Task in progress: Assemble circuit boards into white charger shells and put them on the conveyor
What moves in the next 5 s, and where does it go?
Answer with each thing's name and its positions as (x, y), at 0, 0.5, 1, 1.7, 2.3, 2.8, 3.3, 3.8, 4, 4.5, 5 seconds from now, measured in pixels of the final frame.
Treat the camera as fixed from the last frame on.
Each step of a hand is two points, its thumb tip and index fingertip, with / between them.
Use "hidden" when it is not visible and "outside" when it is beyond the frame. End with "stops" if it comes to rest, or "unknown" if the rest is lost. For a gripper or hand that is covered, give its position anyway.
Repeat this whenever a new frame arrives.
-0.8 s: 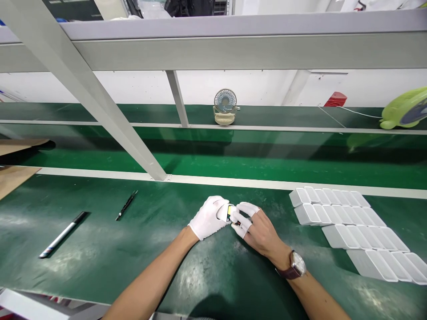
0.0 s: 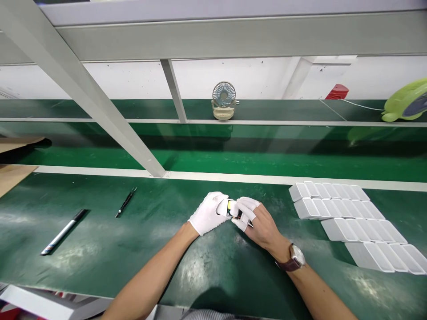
white charger shell: (223, 207) (231, 208) (229, 209) (223, 212) (226, 211) (228, 209) stops
circuit board with white plug cap: (232, 207) (224, 214) (221, 202) (222, 202) (221, 203) (221, 200) (223, 200) (227, 200) stops
left hand: (229, 215)/(229, 199) (230, 216)/(231, 207) (223, 207)/(224, 200) (218, 208)/(223, 193) (221, 203)/(222, 199) (222, 210)/(219, 188) (219, 206)/(218, 188) (221, 209)/(220, 189) (219, 207)/(219, 188) (219, 209)/(221, 190) (226, 213)/(227, 197)
right hand: (238, 220)/(237, 205) (244, 219)/(240, 205) (237, 222)/(230, 210) (234, 219)/(225, 210) (231, 217)/(225, 208) (229, 215)/(226, 211) (230, 218)/(223, 210) (233, 216)/(226, 206) (233, 215)/(230, 204) (234, 216)/(235, 207) (234, 216)/(236, 208)

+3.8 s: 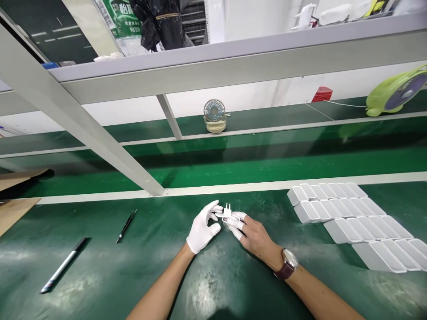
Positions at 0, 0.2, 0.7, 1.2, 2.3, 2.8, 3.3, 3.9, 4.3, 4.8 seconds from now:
white charger shell: (230, 221) (236, 222) (230, 222) (228, 223) (227, 222) (228, 221) (229, 221) (228, 221) (228, 224) (217, 231)
circuit board with white plug cap: (227, 212) (232, 212) (227, 214) (226, 214) (226, 213) (227, 212) (227, 213) (226, 213) (229, 208) (217, 213)
left hand: (221, 223)/(218, 201) (219, 221)/(218, 201) (220, 223)/(220, 203) (227, 226)/(226, 209) (229, 225)/(231, 214) (230, 225)/(231, 214) (229, 224)/(231, 212) (229, 225)/(229, 213) (231, 231)/(228, 209) (234, 234)/(230, 210)
right hand: (235, 228)/(226, 219) (235, 228)/(230, 216) (236, 229)/(235, 219) (236, 229)/(236, 220) (238, 229)/(235, 222) (236, 230)/(232, 218) (236, 231)/(234, 218) (237, 229)/(229, 220) (237, 223)/(233, 215) (239, 217)/(233, 219)

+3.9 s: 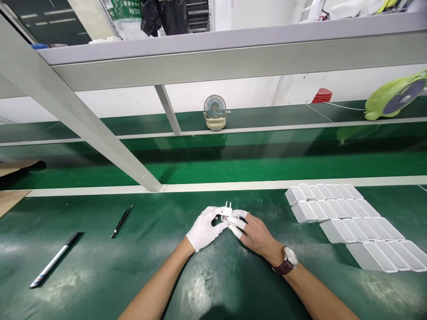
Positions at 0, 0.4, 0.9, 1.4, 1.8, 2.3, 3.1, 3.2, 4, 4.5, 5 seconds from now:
white charger shell: (229, 220) (229, 223) (218, 229) (208, 237) (202, 206) (175, 168) stops
circuit board with white plug cap: (227, 212) (230, 206) (218, 211) (212, 226) (199, 197) (167, 166) stops
white charger shell: (300, 212) (300, 212) (300, 212) (300, 212) (300, 212) (300, 212) (300, 212) (300, 212) (274, 204) (219, 212) (216, 213)
left hand: (226, 223)/(227, 212) (228, 229)/(226, 207) (231, 233)/(229, 208) (229, 231)/(228, 222) (212, 199)/(208, 191) (185, 183)/(179, 178) (225, 189)/(223, 187) (240, 192)/(238, 189) (282, 222)/(278, 220) (211, 214)/(211, 213) (222, 223)/(217, 202)
right hand: (235, 227)/(227, 218) (235, 222)/(231, 213) (237, 215)/(231, 217) (234, 227)/(229, 219) (235, 228)/(229, 217) (231, 233)/(223, 223) (226, 232)/(224, 219) (226, 231)/(225, 219) (228, 230)/(224, 222) (234, 223)/(228, 218) (230, 233)/(222, 229)

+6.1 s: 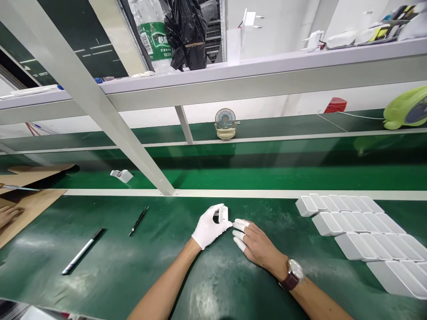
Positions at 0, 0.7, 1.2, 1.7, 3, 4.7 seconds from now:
left hand: (229, 224)/(223, 205) (228, 222)/(224, 203) (219, 211)/(214, 196) (251, 233)/(250, 233) (255, 227)/(258, 225) (243, 222)/(247, 220)
right hand: (239, 239)/(232, 234) (241, 237)/(233, 232) (237, 237)/(233, 228) (239, 216)/(235, 221) (250, 215)/(246, 212) (239, 227)/(233, 225)

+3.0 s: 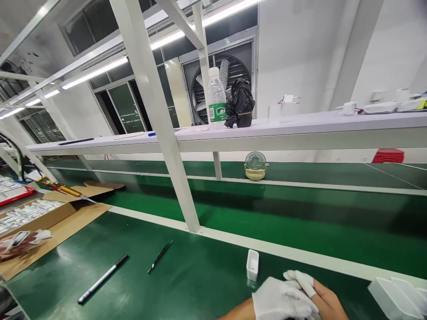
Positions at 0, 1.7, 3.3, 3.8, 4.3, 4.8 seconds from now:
white charger shell: (252, 265) (252, 265) (252, 265) (252, 265) (252, 265) (258, 257)
left hand: (313, 308)/(317, 307) (293, 292)/(298, 291) unknown
right hand: (300, 284)/(292, 278) (283, 301)/(273, 293) (288, 310)/(273, 295) (288, 311)/(273, 292) unknown

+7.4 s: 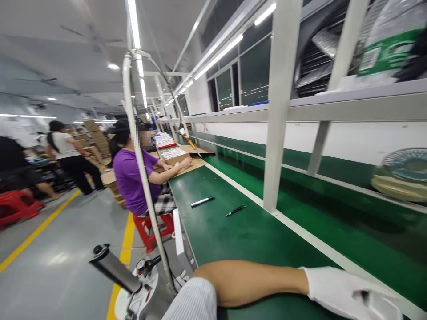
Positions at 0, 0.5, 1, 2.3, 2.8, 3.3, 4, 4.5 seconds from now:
white charger shell: hidden hidden (363, 284) (368, 270) stops

